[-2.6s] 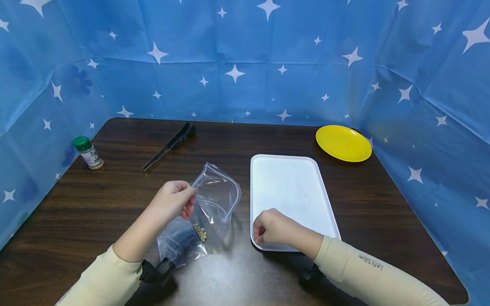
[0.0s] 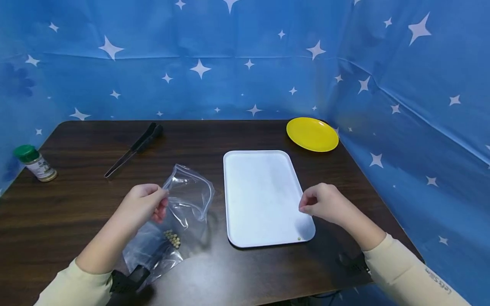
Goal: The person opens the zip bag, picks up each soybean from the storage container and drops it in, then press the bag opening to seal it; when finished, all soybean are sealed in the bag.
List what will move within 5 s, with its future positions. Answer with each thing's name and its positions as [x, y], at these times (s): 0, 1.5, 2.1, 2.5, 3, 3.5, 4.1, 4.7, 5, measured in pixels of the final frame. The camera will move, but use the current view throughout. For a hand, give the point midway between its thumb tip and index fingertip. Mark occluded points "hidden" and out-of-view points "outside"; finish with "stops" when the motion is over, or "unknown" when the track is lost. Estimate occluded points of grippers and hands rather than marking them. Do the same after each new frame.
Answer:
clear plastic zip bag: [171, 226] [173, 226] [173, 226] [172, 226] [168, 225] [167, 225] [167, 218] [163, 213] [163, 218]
soybean: [299, 239] [296, 237] [288, 201] [283, 174] [190, 160] hidden hidden hidden hidden
left hand: [168, 194] [169, 195] [169, 195] [169, 196] [162, 197] [161, 197] [158, 194] [152, 189] [141, 178]
right hand: [291, 206] [287, 230] [288, 224] [274, 174] [190, 161] [176, 179] [192, 168] [192, 206] [196, 194]

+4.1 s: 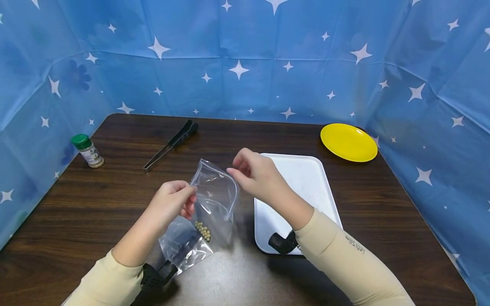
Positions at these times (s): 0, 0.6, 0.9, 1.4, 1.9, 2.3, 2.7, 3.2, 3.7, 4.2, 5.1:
clear plastic zip bag: [201, 216] [198, 211] [198, 215] [210, 202] [206, 180] [204, 183] [200, 180] [204, 188] [202, 183] stops
left hand: [194, 191] [189, 186] [180, 174] [181, 161] [167, 142] [157, 133] [160, 138] [183, 158] [179, 140] [172, 139] [170, 141]
right hand: [228, 169] [226, 206] [231, 195] [243, 171] [247, 144] [247, 139] [240, 130] [209, 143] [203, 144] [186, 141] [189, 143]

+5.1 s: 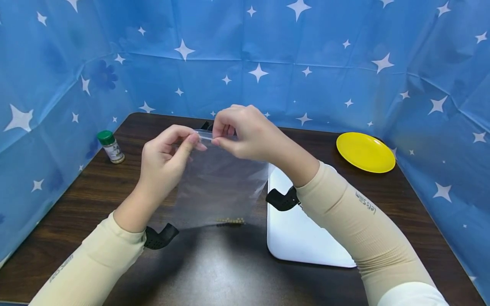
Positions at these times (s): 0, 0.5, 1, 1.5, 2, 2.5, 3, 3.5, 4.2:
clear plastic zip bag: [221, 181] [222, 181] [222, 177] [229, 171] [229, 171] [229, 171] [229, 173] [229, 171] [229, 195]
right hand: [214, 142] [223, 144] [232, 143] [245, 139] [253, 141] [261, 144] [269, 146] [275, 147] [269, 154]

